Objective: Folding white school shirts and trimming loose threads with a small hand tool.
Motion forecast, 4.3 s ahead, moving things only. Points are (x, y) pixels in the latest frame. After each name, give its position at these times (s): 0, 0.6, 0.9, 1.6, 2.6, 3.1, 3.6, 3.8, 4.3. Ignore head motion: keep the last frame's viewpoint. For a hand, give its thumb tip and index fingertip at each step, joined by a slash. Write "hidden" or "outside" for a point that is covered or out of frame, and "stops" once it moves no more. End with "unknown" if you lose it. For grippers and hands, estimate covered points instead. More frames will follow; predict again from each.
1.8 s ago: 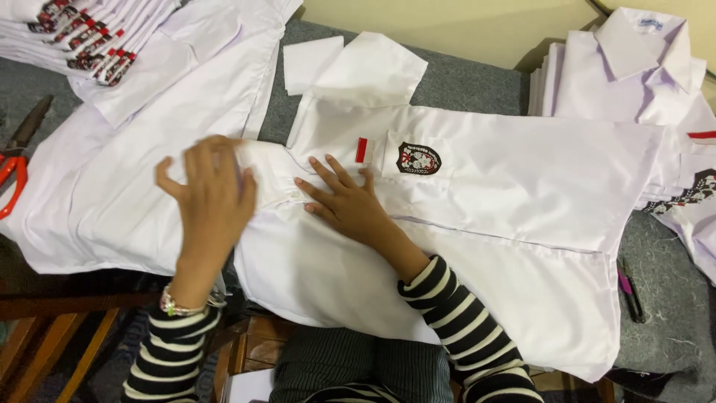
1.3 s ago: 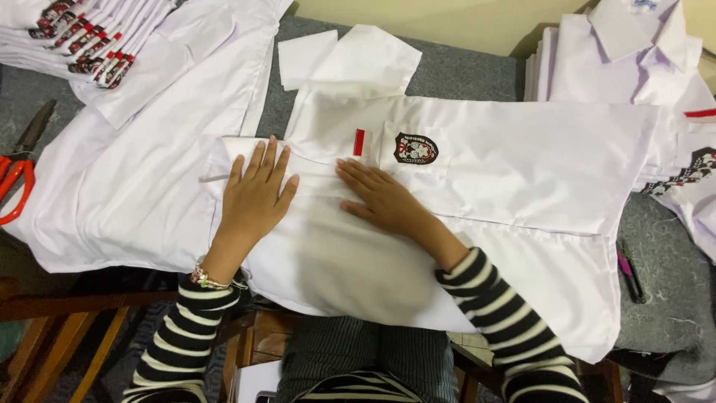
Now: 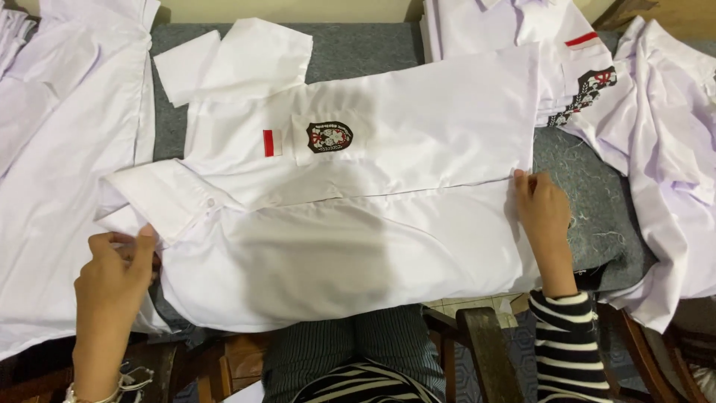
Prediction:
left hand: (150, 229)/(129, 247) (170, 272)/(144, 271) (173, 289)/(173, 310) (181, 290)/(172, 298) (222, 221)/(229, 186) (229, 230)/(231, 190) (233, 228)/(233, 195) (233, 231)/(234, 195) (265, 232)/(264, 213)
right hand: (518, 174)/(528, 188) (533, 198)/(545, 204) (527, 212)/(545, 221) (535, 200)/(548, 203) (550, 125)/(552, 138) (525, 156)/(534, 158) (505, 162)/(522, 164) (509, 162)/(524, 164) (415, 191)/(417, 167)

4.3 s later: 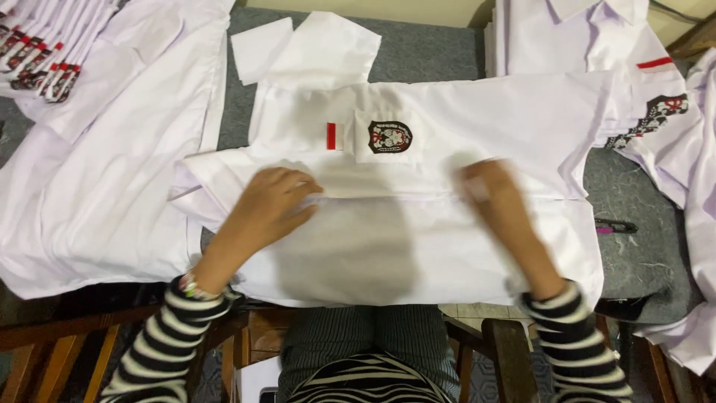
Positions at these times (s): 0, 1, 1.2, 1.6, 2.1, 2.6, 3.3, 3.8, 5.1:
left hand: (316, 211)/(317, 193) (329, 191)/(333, 191) (332, 187)/(330, 191) (336, 193)/(326, 193) (335, 187)/(324, 192) (337, 187)/(328, 193) (330, 193)/(331, 188) (327, 189)/(328, 190) (325, 189)/(323, 200)
right hand: (461, 193)/(466, 170) (329, 201)/(337, 194) (331, 198)/(339, 195) (333, 203)/(341, 198) (332, 194)/(340, 194) (335, 193)/(342, 194) (337, 189)/(343, 193) (339, 189)/(341, 182) (337, 196)/(348, 200)

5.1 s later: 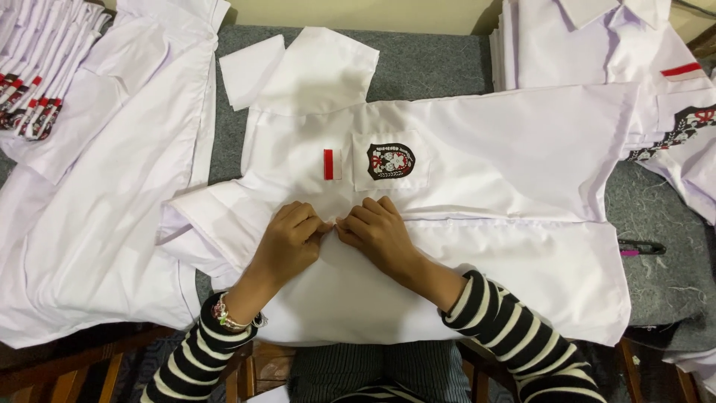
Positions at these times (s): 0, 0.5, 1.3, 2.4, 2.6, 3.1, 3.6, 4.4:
left hand: (324, 221)/(322, 234) (319, 221)/(320, 235) (326, 225)/(330, 218) (286, 213)/(268, 186) (295, 221)/(271, 187) stops
right hand: (337, 226)/(349, 230) (333, 221)/(341, 228) (333, 234)/(328, 232) (349, 229)/(343, 198) (366, 230)/(356, 202) (456, 228)/(453, 220) (589, 206)/(587, 206) (616, 180)/(610, 197)

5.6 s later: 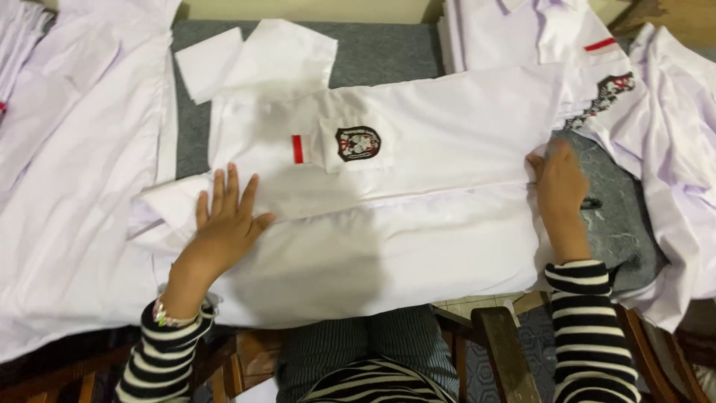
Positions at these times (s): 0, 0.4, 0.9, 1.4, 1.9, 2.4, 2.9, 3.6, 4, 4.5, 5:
left hand: (269, 211)/(253, 179) (322, 230)/(327, 211) (358, 201)/(352, 197) (363, 195)/(355, 200) (360, 188)/(348, 202) (368, 197)/(359, 198) (367, 191)/(360, 196) (364, 197)/(360, 200) (364, 196)/(361, 201) (365, 201)/(363, 200) (364, 204)/(367, 199)
right hand: (531, 151)/(556, 152) (389, 208)/(385, 205) (365, 210)/(368, 204) (366, 208)/(368, 202) (365, 208)/(369, 202) (363, 210)/(368, 199) (362, 217)/(369, 207) (366, 209)/(370, 206) stops

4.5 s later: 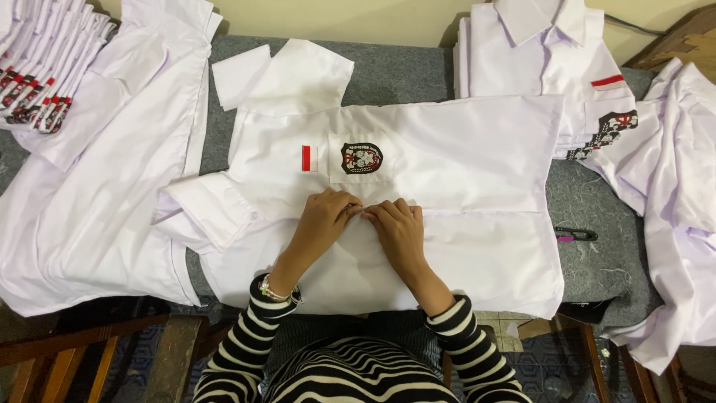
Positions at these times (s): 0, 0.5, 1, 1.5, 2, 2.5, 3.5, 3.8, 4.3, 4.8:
left hand: (360, 210)/(359, 208) (359, 212)/(362, 208) (354, 210)/(358, 212) (356, 214)/(352, 213) (356, 215)/(353, 214) (355, 214)/(349, 211) (351, 209)/(351, 208) (357, 217)/(367, 201) (352, 227)/(355, 198) (307, 233)/(320, 217)
right hand: (362, 213)/(368, 214) (362, 214)/(369, 213) (363, 214)/(365, 207) (364, 217)/(368, 212) (363, 214)/(368, 215) (365, 215)/(365, 216) (371, 226)/(363, 218) (401, 236)/(386, 222) (457, 235)/(453, 206) (550, 203)/(558, 193)

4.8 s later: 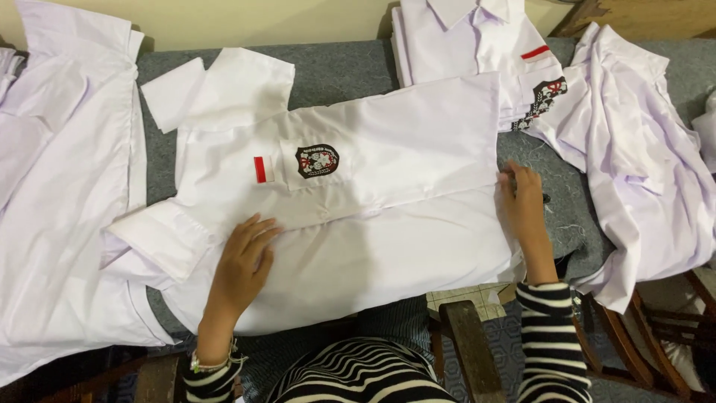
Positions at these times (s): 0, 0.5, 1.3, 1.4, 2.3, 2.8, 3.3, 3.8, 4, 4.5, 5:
left hand: (271, 247)/(282, 229) (253, 244)/(262, 233) (253, 244)/(263, 236) (252, 245)/(263, 236) (254, 242)/(263, 236) (255, 243)/(265, 239) (253, 244)/(265, 238) (254, 244)/(265, 238) (254, 247)/(264, 235) (253, 248)/(262, 236) (367, 238)/(380, 226)
right hand: (502, 176)/(507, 165) (504, 184)/(503, 181) (530, 175)/(534, 162) (515, 166)/(512, 169) (490, 160)/(503, 159) (489, 153)/(502, 160) (484, 159)/(504, 153) (366, 261)/(359, 228) (399, 251)/(392, 220) (500, 232)/(517, 207) (414, 251)/(412, 220)

